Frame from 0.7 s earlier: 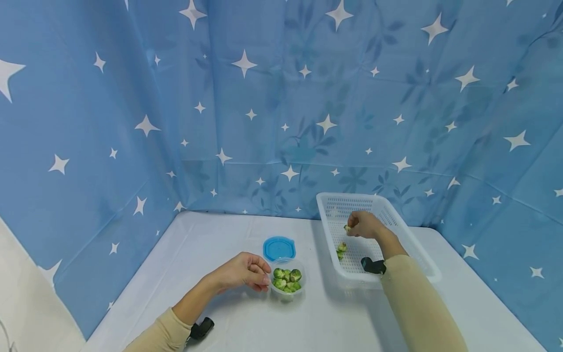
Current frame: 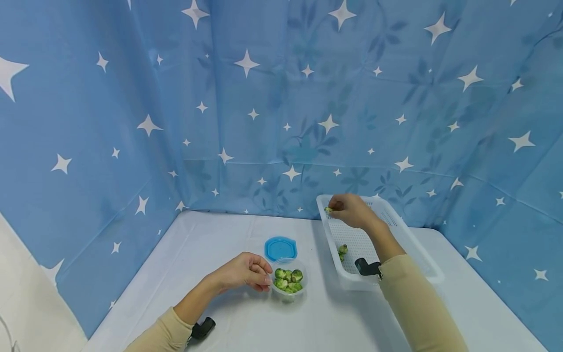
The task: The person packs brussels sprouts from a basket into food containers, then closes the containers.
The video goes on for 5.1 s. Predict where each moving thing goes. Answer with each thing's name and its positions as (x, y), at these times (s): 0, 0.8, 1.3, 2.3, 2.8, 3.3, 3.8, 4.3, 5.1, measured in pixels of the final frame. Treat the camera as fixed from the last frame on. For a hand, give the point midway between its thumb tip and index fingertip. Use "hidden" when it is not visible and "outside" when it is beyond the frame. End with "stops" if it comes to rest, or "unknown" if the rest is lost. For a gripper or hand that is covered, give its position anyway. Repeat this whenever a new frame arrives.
small pale brussels sprout: (329, 210) (309, 221) (300, 234) (292, 258) (290, 272) (289, 280) (291, 284) stops
right hand: (333, 213) (313, 225) (301, 235) (294, 263) (291, 275) (291, 283) (293, 287) stops

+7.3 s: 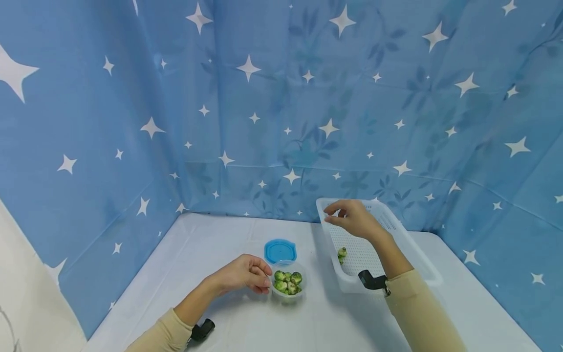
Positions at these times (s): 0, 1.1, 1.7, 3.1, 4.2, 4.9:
dark green brussels sprout: (341, 260) (341, 260) (341, 260) (343, 261) (343, 251) (336, 235)
right hand: (330, 217) (340, 228) (343, 253) (345, 260) (349, 249) (341, 235)

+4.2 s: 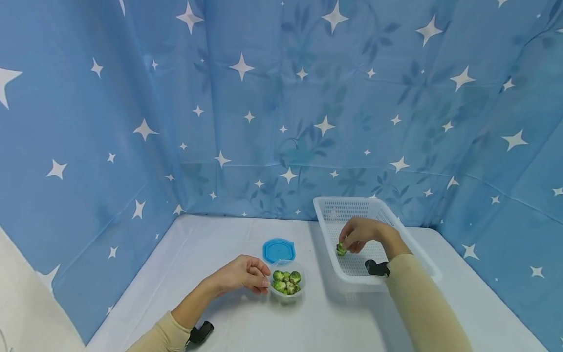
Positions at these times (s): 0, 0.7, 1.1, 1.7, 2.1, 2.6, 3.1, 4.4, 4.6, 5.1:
dark green brussels sprout: (340, 249) (332, 233) (318, 237) (303, 250) (295, 260) (290, 265) (287, 268) stops
right hand: (347, 248) (338, 233) (324, 236) (308, 251) (300, 262) (294, 268) (291, 269) (288, 271) stops

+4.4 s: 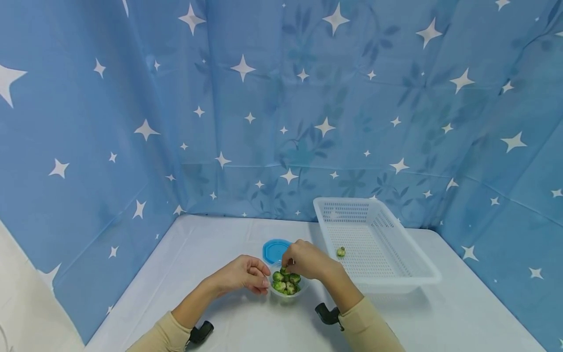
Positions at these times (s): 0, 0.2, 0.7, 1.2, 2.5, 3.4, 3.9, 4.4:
right hand: (288, 271) (289, 271) (288, 274) (288, 270) (325, 218) (341, 229) (342, 239) (345, 250)

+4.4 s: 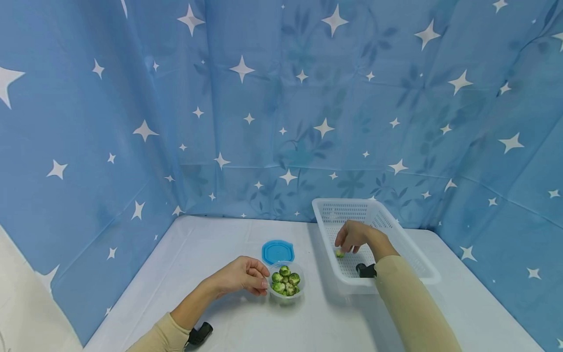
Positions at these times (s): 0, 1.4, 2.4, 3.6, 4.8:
light green brussels sprout: (339, 252) (331, 223) (299, 224) (283, 257) (276, 277)
right hand: (344, 251) (337, 221) (305, 224) (291, 261) (279, 278)

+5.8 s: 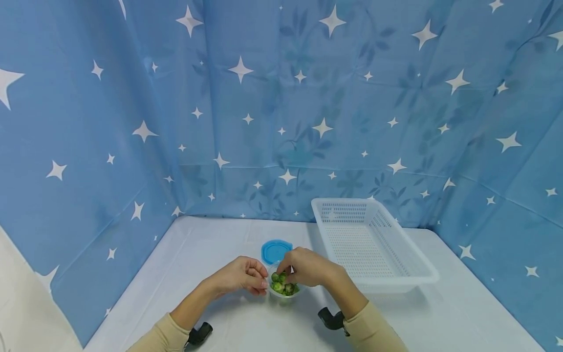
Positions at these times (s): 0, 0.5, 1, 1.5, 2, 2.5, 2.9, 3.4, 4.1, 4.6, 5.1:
blue plastic lid: (277, 252) (277, 252) (277, 252) (277, 252) (277, 252) (277, 252) (277, 252) (278, 249) (277, 236) (280, 251) (284, 268)
left hand: (271, 283) (271, 283) (271, 283) (271, 283) (271, 283) (266, 268) (268, 253) (269, 249) (266, 235) (269, 251) (277, 267)
right hand: (285, 281) (287, 279) (286, 280) (289, 281) (287, 281) (278, 244) (291, 242) (297, 250) (291, 231) (288, 245) (294, 258)

